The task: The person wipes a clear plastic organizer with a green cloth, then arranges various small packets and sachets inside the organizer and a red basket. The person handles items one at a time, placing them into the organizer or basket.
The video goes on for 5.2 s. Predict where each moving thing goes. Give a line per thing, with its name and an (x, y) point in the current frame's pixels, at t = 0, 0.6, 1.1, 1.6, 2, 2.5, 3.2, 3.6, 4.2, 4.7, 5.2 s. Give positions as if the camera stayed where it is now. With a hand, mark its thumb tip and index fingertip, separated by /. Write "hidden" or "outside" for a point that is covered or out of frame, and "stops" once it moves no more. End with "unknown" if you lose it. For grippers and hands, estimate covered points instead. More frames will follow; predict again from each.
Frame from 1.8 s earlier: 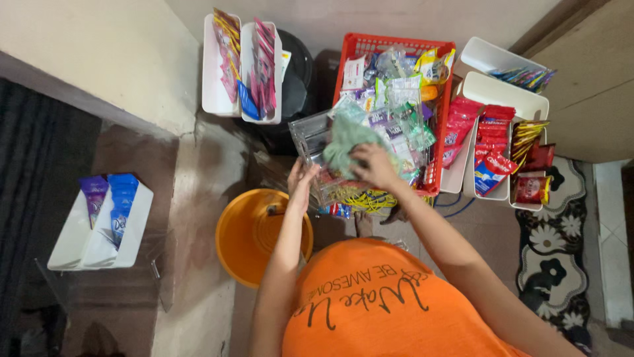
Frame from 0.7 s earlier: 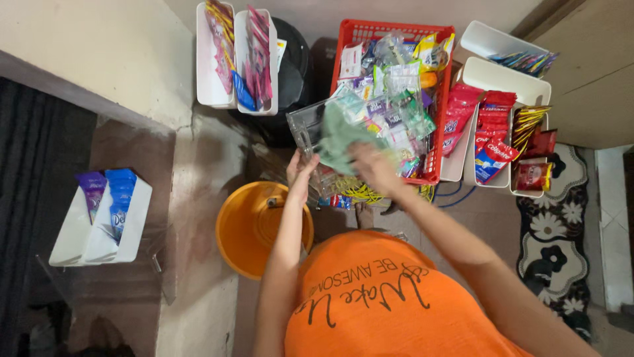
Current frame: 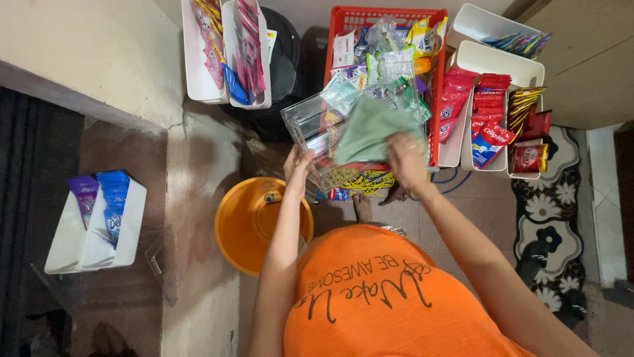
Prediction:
clear plastic organizer: (351, 132) (348, 130) (351, 121) (351, 119) (352, 109) (362, 125) (364, 137) (372, 138) stops
green cloth: (374, 131) (366, 142) (311, 102) (401, 38) (428, 56) (440, 102) (413, 109) (443, 177) (362, 208) (364, 208) (355, 211)
left hand: (310, 152)/(304, 141) (306, 154)/(302, 144) (313, 153)/(303, 137) (303, 148)/(300, 139) (301, 157)/(282, 125) (301, 172)/(295, 142) (311, 177)/(281, 162) (320, 177)/(318, 163) (325, 180)/(319, 163) (326, 180)/(318, 165) (323, 178)/(316, 160)
right hand: (390, 154)/(389, 141) (364, 169)/(373, 147) (307, 133)/(301, 113) (414, 51)/(425, 41) (418, 80)/(422, 67) (449, 121)/(439, 108) (434, 119)/(428, 104) (451, 165)/(446, 159) (371, 188)/(360, 187) (368, 190)/(358, 190) (360, 195)/(352, 190)

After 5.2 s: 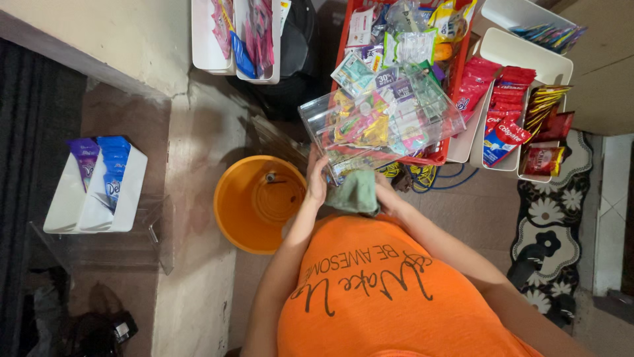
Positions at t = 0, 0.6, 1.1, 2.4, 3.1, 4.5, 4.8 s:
clear plastic organizer: (381, 119) (380, 120) (377, 122) (398, 92) (405, 93) (395, 86) (386, 81)
green cloth: (355, 192) (361, 178) (359, 172) (376, 153) (376, 147) (363, 161) (367, 163)
left hand: (324, 156)/(318, 137) (317, 157)/(312, 140) (321, 162)/(310, 141) (335, 137)/(328, 117) (341, 141)/(337, 132) (351, 152)/(336, 140) (351, 151)/(334, 137)
right hand: (361, 176)/(353, 171) (373, 154)/(357, 156) (373, 151)/(368, 149) (386, 134)/(379, 131) (386, 132)/(381, 129) (366, 151)/(373, 136) (368, 153)/(368, 140)

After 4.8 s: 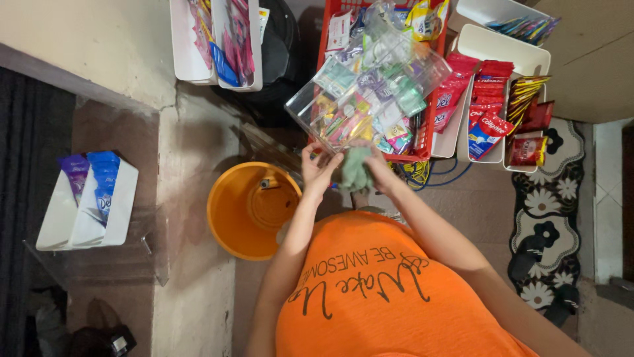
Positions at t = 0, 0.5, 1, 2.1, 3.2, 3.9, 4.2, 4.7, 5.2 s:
clear plastic organizer: (369, 87) (368, 91) (366, 90) (362, 89) (364, 89) (359, 94) (358, 92) stops
green cloth: (356, 169) (383, 173) (358, 176) (344, 111) (378, 109) (415, 75) (398, 86) (309, 112) (379, 51)
left hand: (338, 157)/(321, 145) (334, 153)/(318, 143) (334, 153)/(317, 142) (331, 149)/(308, 131) (333, 147)/(312, 128) (335, 152)/(319, 130) (333, 150)/(306, 129) (336, 149)/(321, 131) (333, 146)/(317, 129)
right hand: (356, 158)/(355, 146) (372, 150)/(364, 148) (355, 152)/(346, 152) (358, 121)/(354, 119) (367, 149)/(369, 144) (420, 89)/(423, 89) (403, 94)/(407, 90) (324, 123)/(319, 122) (382, 63)/(394, 59)

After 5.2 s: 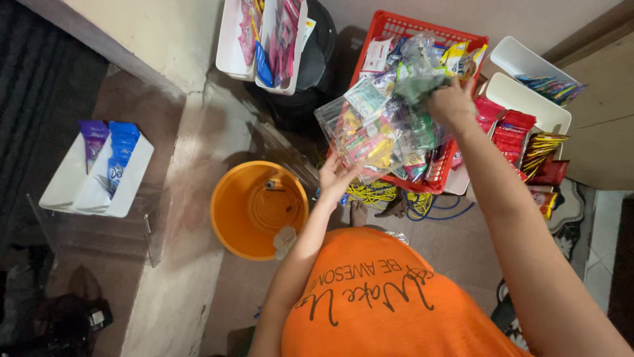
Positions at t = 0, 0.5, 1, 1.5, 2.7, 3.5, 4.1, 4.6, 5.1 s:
green cloth: (418, 87) (363, 112) (408, 86) (339, 115) (377, 93) (333, 107) (403, 85) (332, 124) (423, 101)
left hand: (359, 169)/(346, 148) (360, 174)/(334, 144) (359, 178)/(324, 151) (360, 172)/(320, 148) (356, 175)/(313, 153) (355, 172)/(313, 148) (354, 172)/(312, 148) (354, 176)/(312, 153) (352, 175)/(311, 154)
right hand: (420, 99)/(430, 98) (353, 114)/(350, 117) (406, 91)/(413, 84) (349, 127)/(346, 126) (386, 102)/(384, 94) (329, 110)/(336, 96) (410, 86)/(421, 72) (333, 123)/(337, 109) (418, 104)/(428, 93)

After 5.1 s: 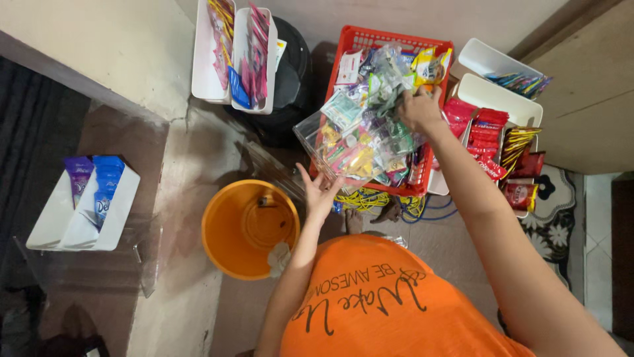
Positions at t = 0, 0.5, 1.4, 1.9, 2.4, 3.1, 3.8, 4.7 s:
clear plastic organizer: (369, 129) (372, 124) (372, 125) (374, 131) (376, 134) (394, 106) (399, 105) (421, 106)
green cloth: (398, 104) (329, 146) (341, 156) (415, 141) (439, 129) (407, 159) (450, 132) (427, 177)
left hand: (339, 180)/(298, 165) (340, 181)/(299, 164) (338, 181)/(298, 162) (341, 181)/(302, 163) (340, 180)/(301, 163) (362, 183)/(321, 161) (383, 169)/(384, 154) (386, 58)/(387, 26)
right hand: (393, 107)/(402, 96) (347, 138)/(339, 136) (361, 151)/(353, 146) (421, 146)/(421, 135) (449, 142)/(451, 126) (409, 151)/(409, 137) (456, 103)/(452, 107) (437, 164)/(446, 158)

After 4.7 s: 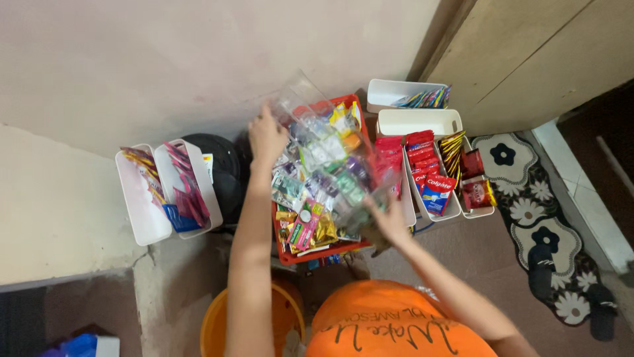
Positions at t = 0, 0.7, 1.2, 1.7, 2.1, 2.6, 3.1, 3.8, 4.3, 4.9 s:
clear plastic organizer: (329, 154) (309, 145) (316, 150) (304, 140) (306, 149) (309, 168) (306, 140) (306, 130) stops
green cloth: (365, 213) (383, 138) (375, 110) (377, 120) (377, 137) (380, 151) (376, 119) (374, 103) (366, 99) (358, 88)
left hand: (280, 126)/(266, 102) (254, 168)/(250, 163) (264, 173)/(260, 167) (254, 173)/(247, 166) (252, 177)/(245, 169) (258, 193)/(253, 185) (257, 168)/(248, 160) (260, 168)/(250, 149) (261, 175)/(258, 148) (261, 175)/(257, 146)
right hand: (365, 199)/(375, 186) (368, 143)/(376, 129) (366, 127)/(369, 124) (368, 131)/(369, 123) (369, 143)/(370, 134) (369, 157)/(372, 149) (364, 124)/(368, 117) (359, 116)/(360, 99) (357, 110)/(361, 87) (351, 102)/(347, 77)

